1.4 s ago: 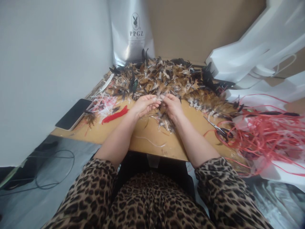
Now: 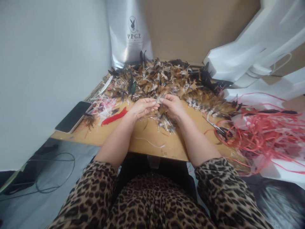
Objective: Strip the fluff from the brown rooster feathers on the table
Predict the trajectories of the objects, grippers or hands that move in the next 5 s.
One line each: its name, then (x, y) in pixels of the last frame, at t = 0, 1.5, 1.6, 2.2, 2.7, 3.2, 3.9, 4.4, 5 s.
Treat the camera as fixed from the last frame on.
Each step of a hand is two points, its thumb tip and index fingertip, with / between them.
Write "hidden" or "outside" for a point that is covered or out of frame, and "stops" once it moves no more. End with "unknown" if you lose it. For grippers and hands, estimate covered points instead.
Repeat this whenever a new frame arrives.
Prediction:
bunch of brown rooster feathers: (159, 97) (140, 86) (139, 86) (151, 95) (153, 96) (153, 95) (156, 96) (148, 87) (132, 82)
dark brown feather: hidden hidden hidden (158, 105) (159, 104) (158, 102) (158, 101) (155, 99) hidden
left hand: (156, 104)/(158, 102) (143, 91)/(142, 92) (143, 92)/(143, 93) (152, 101)/(151, 101) (155, 103)/(155, 103) (154, 102)/(154, 101) (157, 103)/(156, 103) (149, 96)/(148, 96) (136, 88)/(134, 88)
right hand: (159, 99)/(165, 103) (154, 107)/(152, 108) (154, 108)/(153, 109) (160, 102)/(160, 103) (160, 99)/(161, 99) (158, 98)/(161, 102) (158, 97)/(161, 102) (158, 97)/(158, 99) (142, 104)/(141, 106)

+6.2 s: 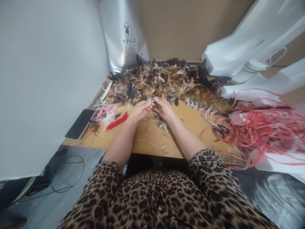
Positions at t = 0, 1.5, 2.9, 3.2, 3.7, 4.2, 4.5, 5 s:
bunch of brown rooster feathers: (149, 96) (148, 95) (152, 98) (153, 99) (154, 99) (156, 101) (156, 100) (153, 99)
brown feather with pale fluff: (154, 102) (153, 99) (160, 99) (159, 100) (159, 101) hidden hidden hidden
right hand: (154, 98)/(154, 99) (156, 99)/(156, 99) (158, 103)/(160, 105) (156, 105)/(157, 106) (155, 104)/(158, 106) stops

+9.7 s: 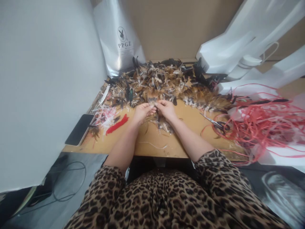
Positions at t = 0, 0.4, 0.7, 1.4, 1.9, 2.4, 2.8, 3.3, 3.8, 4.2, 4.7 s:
bunch of brown rooster feathers: (152, 99) (153, 100) (152, 100) (149, 99) (144, 96) (144, 97) (147, 98) (149, 100) stops
brown rooster feather: hidden hidden hidden hidden hidden (160, 88) (162, 95) (156, 100) (154, 100) (154, 100) hidden
left hand: (155, 105)/(154, 107) (157, 107)/(155, 109) (154, 106)/(153, 107) (153, 104)/(152, 106) (148, 102)/(147, 102) (148, 102)/(148, 102) (150, 103)/(150, 103) (153, 106)/(153, 106) (152, 105)/(152, 105) (153, 105)/(153, 106) (154, 106)/(154, 107)
right hand: (154, 103)/(155, 106) (154, 104)/(157, 107) (153, 104)/(154, 105) (151, 107)/(151, 110) (162, 98)/(160, 98) (160, 91)/(158, 92) (160, 94)/(165, 97) (155, 100)/(158, 103) (153, 103)/(156, 105) stops

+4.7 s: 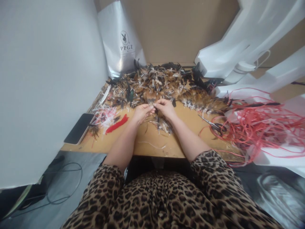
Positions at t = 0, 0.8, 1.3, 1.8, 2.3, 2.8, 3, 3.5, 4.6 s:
bunch of brown rooster feathers: (151, 100) (146, 98) (146, 98) (146, 99) (145, 98) (148, 99) (150, 99) (151, 100) (139, 96)
tan rooster feather: hidden (163, 94) (161, 94) (156, 106) (151, 102) (155, 100) (157, 99) hidden hidden
left hand: (154, 107)/(154, 108) (150, 103)/(150, 104) (150, 103)/(149, 104) (151, 105)/(150, 106) (147, 103)/(147, 102) (151, 105)/(151, 105) (152, 105)/(152, 105) (154, 106)/(154, 107) (143, 99)/(142, 101)
right hand: (153, 104)/(155, 106) (166, 96)/(165, 94) (164, 97)/(165, 99) (160, 108)/(161, 108) (154, 104)/(154, 103) (155, 102)/(157, 104) (156, 102)/(157, 104) (155, 104)/(156, 105) (156, 100)/(154, 94)

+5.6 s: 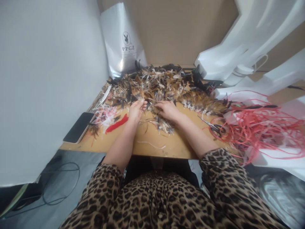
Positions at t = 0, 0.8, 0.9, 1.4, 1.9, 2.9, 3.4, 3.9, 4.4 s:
bunch of brown rooster feathers: (141, 95) (141, 96) (141, 96) (145, 98) (147, 99) (149, 99) (150, 99) (151, 100) (146, 98)
left hand: (144, 100)/(144, 102) (145, 100)/(145, 101) (145, 100)/(145, 101) (149, 103)/(149, 103) (152, 105)/(152, 106) (153, 106)/(153, 106) (154, 106)/(153, 108) (155, 107)/(154, 109) (152, 104)/(151, 106)
right hand: (160, 111)/(155, 106) (155, 100)/(154, 99) (153, 100)/(152, 98) (159, 100)/(157, 100) (158, 101)/(157, 100) (154, 102)/(155, 103) (153, 103)/(154, 104) (154, 103)/(155, 105) (165, 105)/(162, 104)

